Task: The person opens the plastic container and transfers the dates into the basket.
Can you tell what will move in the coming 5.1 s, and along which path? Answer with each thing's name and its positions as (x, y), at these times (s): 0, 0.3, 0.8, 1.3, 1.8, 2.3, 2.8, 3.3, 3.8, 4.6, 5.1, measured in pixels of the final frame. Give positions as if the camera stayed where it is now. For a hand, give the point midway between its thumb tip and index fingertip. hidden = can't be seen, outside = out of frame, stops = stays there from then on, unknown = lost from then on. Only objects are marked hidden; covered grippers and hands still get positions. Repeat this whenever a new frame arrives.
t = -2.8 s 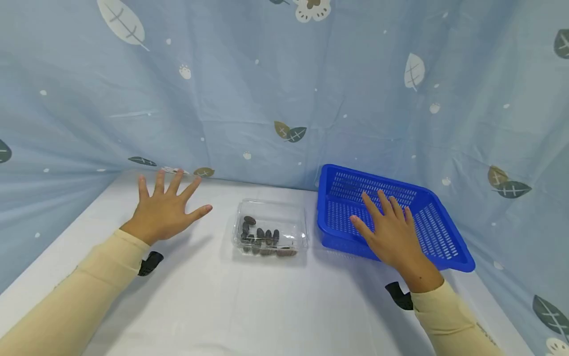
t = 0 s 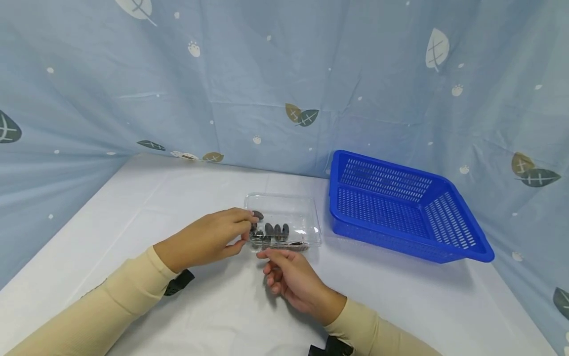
left hand: (239, 242) (238, 243) (240, 244) (243, 243) (250, 232) (249, 233) (268, 239) (292, 236) (303, 240) (284, 191) (265, 171)
right hand: (257, 257) (261, 252) (262, 251) (262, 250) (261, 251) (261, 250) (304, 258) (314, 254) (312, 261) stops

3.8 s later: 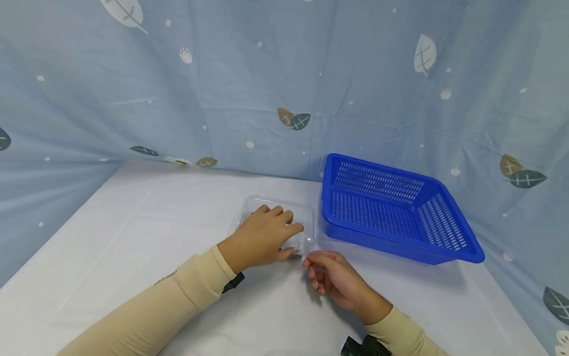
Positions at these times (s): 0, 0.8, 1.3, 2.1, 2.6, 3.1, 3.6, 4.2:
left hand: (295, 243) (275, 195) (257, 175) (247, 198) (243, 205) (243, 208) (243, 209) (243, 213)
right hand: (304, 264) (303, 266) (303, 268) (277, 237) (274, 235) (276, 242) stops

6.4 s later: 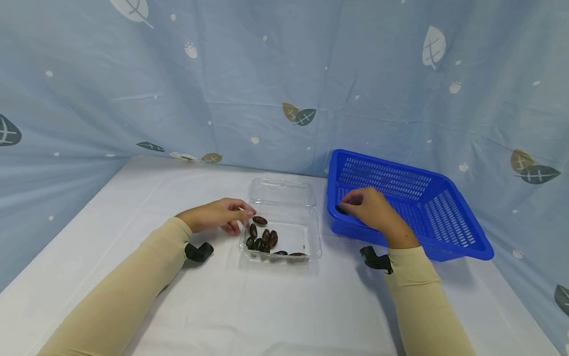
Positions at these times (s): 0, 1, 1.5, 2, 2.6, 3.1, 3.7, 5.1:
dark brown date: (273, 238) (273, 238) (273, 238) (273, 238) (277, 245) (279, 245) (289, 224) (372, 200)
right hand: (340, 208) (343, 191) (283, 216) (269, 237) (273, 247) (274, 250) (285, 230) (372, 205)

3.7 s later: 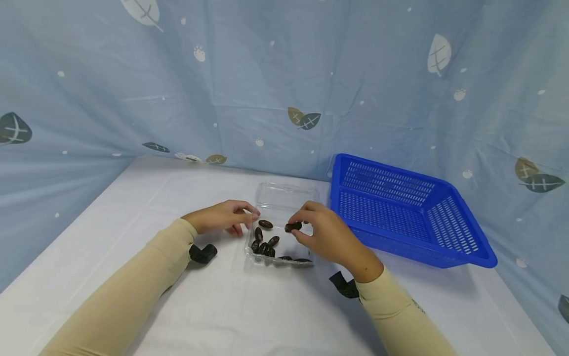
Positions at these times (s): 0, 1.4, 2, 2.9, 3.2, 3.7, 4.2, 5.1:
dark brown date: (293, 226) (375, 204) (371, 222) stops
right hand: (288, 232) (375, 209) (371, 223) (296, 221) (276, 234) (271, 242) (272, 246) (275, 249)

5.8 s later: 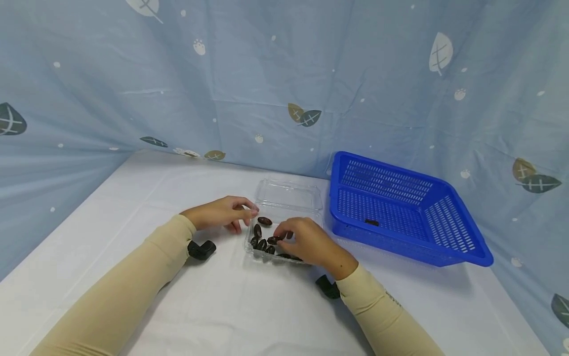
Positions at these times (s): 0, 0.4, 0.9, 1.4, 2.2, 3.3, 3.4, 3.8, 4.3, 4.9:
dark brown date: (276, 239) (280, 221) (328, 183) (380, 187) (375, 217) (371, 218) stops
right hand: (273, 244) (280, 225) (329, 189) (383, 191) (378, 220) (309, 205) (297, 210) (270, 225) (261, 226) (261, 225)

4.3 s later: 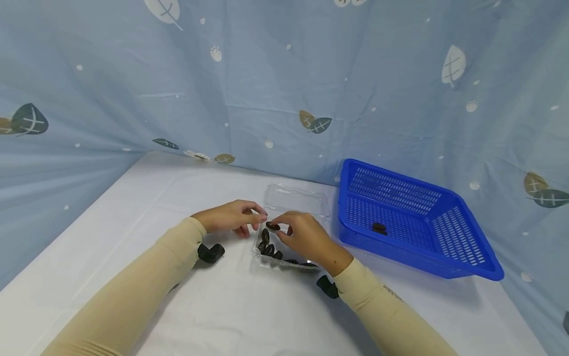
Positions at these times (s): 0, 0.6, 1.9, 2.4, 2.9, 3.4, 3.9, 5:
dark brown date: (273, 225) (274, 226) (280, 234) (296, 221) (344, 203) (376, 203) (389, 207) (383, 224)
right hand: (271, 230) (270, 230) (276, 239) (294, 227) (345, 209) (378, 208) (390, 211) (386, 226)

